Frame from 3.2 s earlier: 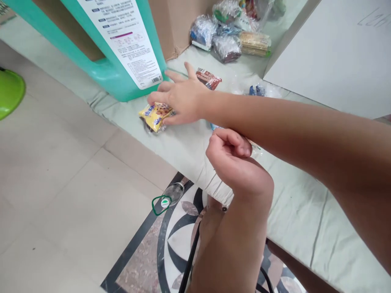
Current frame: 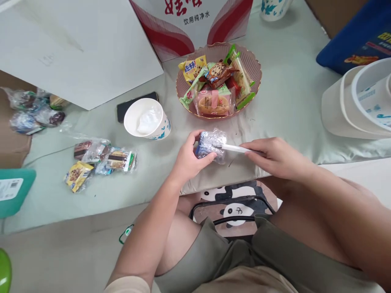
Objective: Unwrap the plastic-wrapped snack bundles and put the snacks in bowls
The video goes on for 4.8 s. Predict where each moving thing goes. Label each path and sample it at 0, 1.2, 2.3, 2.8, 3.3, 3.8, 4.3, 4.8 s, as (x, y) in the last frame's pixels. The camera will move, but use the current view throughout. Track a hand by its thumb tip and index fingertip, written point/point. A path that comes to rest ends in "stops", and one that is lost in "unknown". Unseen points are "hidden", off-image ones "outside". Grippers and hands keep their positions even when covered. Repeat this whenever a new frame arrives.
blue snack packets: (209, 145) (220, 150) (226, 145) (228, 152) (224, 150) (224, 151) (222, 151) (220, 155)
clear plastic wrap: (213, 144) (237, 146) (234, 144) (228, 159) (208, 161) (212, 161) (217, 168) (212, 164)
white utility knife: (241, 150) (266, 129) (271, 132) stops
left hand: (215, 153)/(206, 133) (206, 154)/(208, 137) (208, 149)/(210, 149) (199, 139)/(199, 143) (182, 136)/(183, 138) (184, 131)/(183, 133) (214, 155)/(214, 149) (210, 170)/(208, 136)
right hand: (246, 154)/(237, 158) (263, 135)/(254, 142) (247, 146)/(241, 136) (270, 134)/(264, 135) (235, 154)/(223, 137) (244, 188)/(237, 182) (242, 158)/(231, 157) (232, 156)/(221, 147)

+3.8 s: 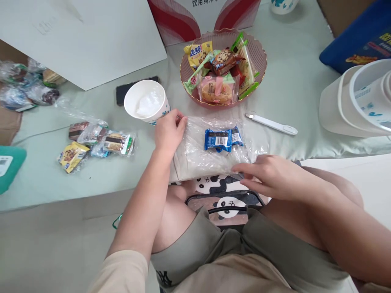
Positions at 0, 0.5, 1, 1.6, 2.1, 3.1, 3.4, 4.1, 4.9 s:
blue snack packets: (222, 139) (221, 140) (218, 144) (221, 140) (217, 62) stops
clear plastic wrap: (211, 146) (215, 146) (211, 148) (210, 150) (220, 148) (226, 146) (240, 143) (235, 131) (232, 138)
left hand: (184, 118)/(182, 121) (213, 142)/(213, 137) (207, 159)/(208, 125) (211, 156)/(207, 129) (207, 161)/(205, 129) (196, 136)/(190, 119) (203, 129)/(192, 118) (183, 112)/(179, 120) (166, 105)/(179, 118)
right hand: (239, 175)/(233, 170) (240, 144)/(229, 143) (230, 145)/(220, 137) (232, 145)/(215, 138) (225, 74)/(214, 32) (279, 117)/(276, 119) (300, 151)/(314, 107) (290, 99)/(281, 108) (303, 121)/(290, 137)

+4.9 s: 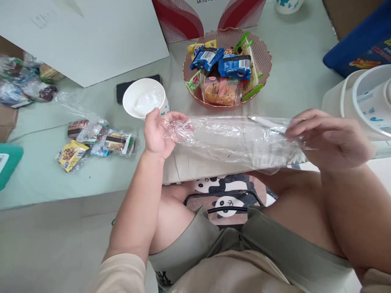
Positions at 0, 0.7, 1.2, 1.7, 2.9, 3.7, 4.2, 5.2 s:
clear plastic wrap: (235, 140) (223, 160) (229, 125) (227, 130) (228, 150) (227, 139) (213, 132) (148, 101)
left hand: (170, 105)/(182, 118) (204, 155)/(216, 132) (211, 138)/(215, 123) (220, 137)/(215, 133) (213, 135)/(211, 135) (225, 145)/(223, 135) (201, 138)/(201, 128) (184, 157)/(182, 163)
right hand: (309, 125)/(293, 141) (229, 155)/(216, 137) (231, 133)/(228, 137) (235, 136)/(232, 130) (245, 135)/(238, 141) (231, 144)/(230, 145) (216, 138)/(220, 132) (111, 101)/(115, 97)

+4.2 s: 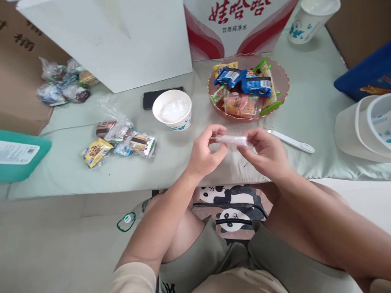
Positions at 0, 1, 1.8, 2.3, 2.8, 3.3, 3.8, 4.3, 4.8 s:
clear plastic wrap: (232, 141) (175, 109) stops
white utility knife: (290, 141) (290, 141) (287, 139) (285, 138) (256, 145) (248, 152) (281, 153) (289, 150) (289, 150)
mini burger snack packet: (142, 144) (142, 144) (221, 142) (235, 148) (230, 141) (229, 142) (223, 138) (227, 137) (230, 144)
clear plastic wrap: (144, 144) (144, 144) (222, 141) (237, 149) (233, 141) (232, 142) (226, 138) (230, 136) (227, 143)
left hand: (224, 145)/(225, 136) (207, 162)/(204, 167) (211, 156)/(213, 164) (241, 146)/(236, 133) (229, 148)/(229, 130) (228, 149)/(229, 132) (222, 144)/(223, 129) (229, 137)/(229, 137) (216, 137)/(214, 141)
right hand: (238, 147)/(241, 141) (144, 107)/(151, 104) (216, 134)/(207, 123) (278, 142)/(280, 133) (253, 146)/(251, 155) (246, 153)/(247, 165) (280, 155)/(273, 149) (248, 153)/(242, 144) (242, 154)/(238, 138)

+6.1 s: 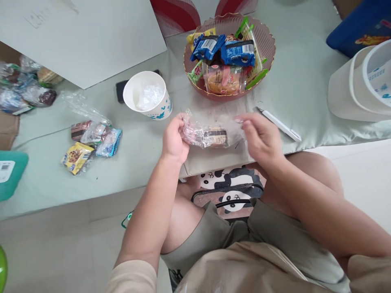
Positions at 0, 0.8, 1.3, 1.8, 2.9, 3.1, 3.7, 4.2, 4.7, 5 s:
mini burger snack packet: (215, 136) (216, 135) (215, 146) (215, 146) (219, 137) (239, 124) (231, 29) (228, 31) stops
clear plastic wrap: (211, 133) (217, 135) (218, 152) (217, 146) (214, 143) (217, 145) (221, 146) (220, 146) (220, 143) (223, 143)
left hand: (185, 117)/(181, 127) (193, 132)/(193, 136) (200, 164)/(201, 168) (189, 176)/(185, 138) (203, 142)/(203, 128) (203, 145)/(202, 127) (202, 146)/(201, 128) (203, 147)/(204, 128) (196, 142)/(194, 121) (199, 127)/(182, 102)
right hand: (243, 121)/(231, 124) (240, 137)/(240, 141) (243, 155)/(237, 152) (248, 131)/(249, 111) (219, 144)/(214, 127) (235, 137)/(237, 115) (231, 42)/outside (241, 126)/(241, 105) (256, 114)/(256, 114) (272, 110)/(283, 116)

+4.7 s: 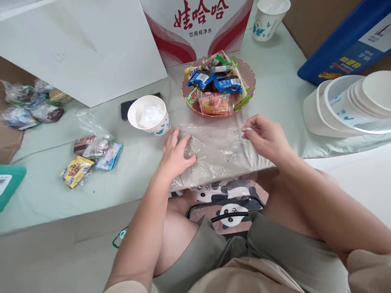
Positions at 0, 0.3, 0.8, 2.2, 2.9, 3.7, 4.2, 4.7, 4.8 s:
clear plastic wrap: (215, 156) (217, 158) (224, 164) (222, 150) (223, 136) (228, 139) (245, 141) (236, 132) (236, 131)
left hand: (192, 155)/(191, 137) (195, 142)/(180, 121) (197, 134)/(197, 134) (188, 128)/(179, 128) (185, 133)/(184, 128) (195, 130)/(195, 127) (192, 126)/(193, 130) (199, 133)/(194, 118) (197, 133)/(192, 115)
right hand: (245, 132)/(245, 131) (256, 130)/(264, 136) (248, 146)/(258, 154) (243, 151)/(244, 145) (264, 124)/(264, 116) (270, 135)/(259, 124) (283, 130)/(280, 130) (272, 130)/(275, 112) (279, 128)/(280, 109)

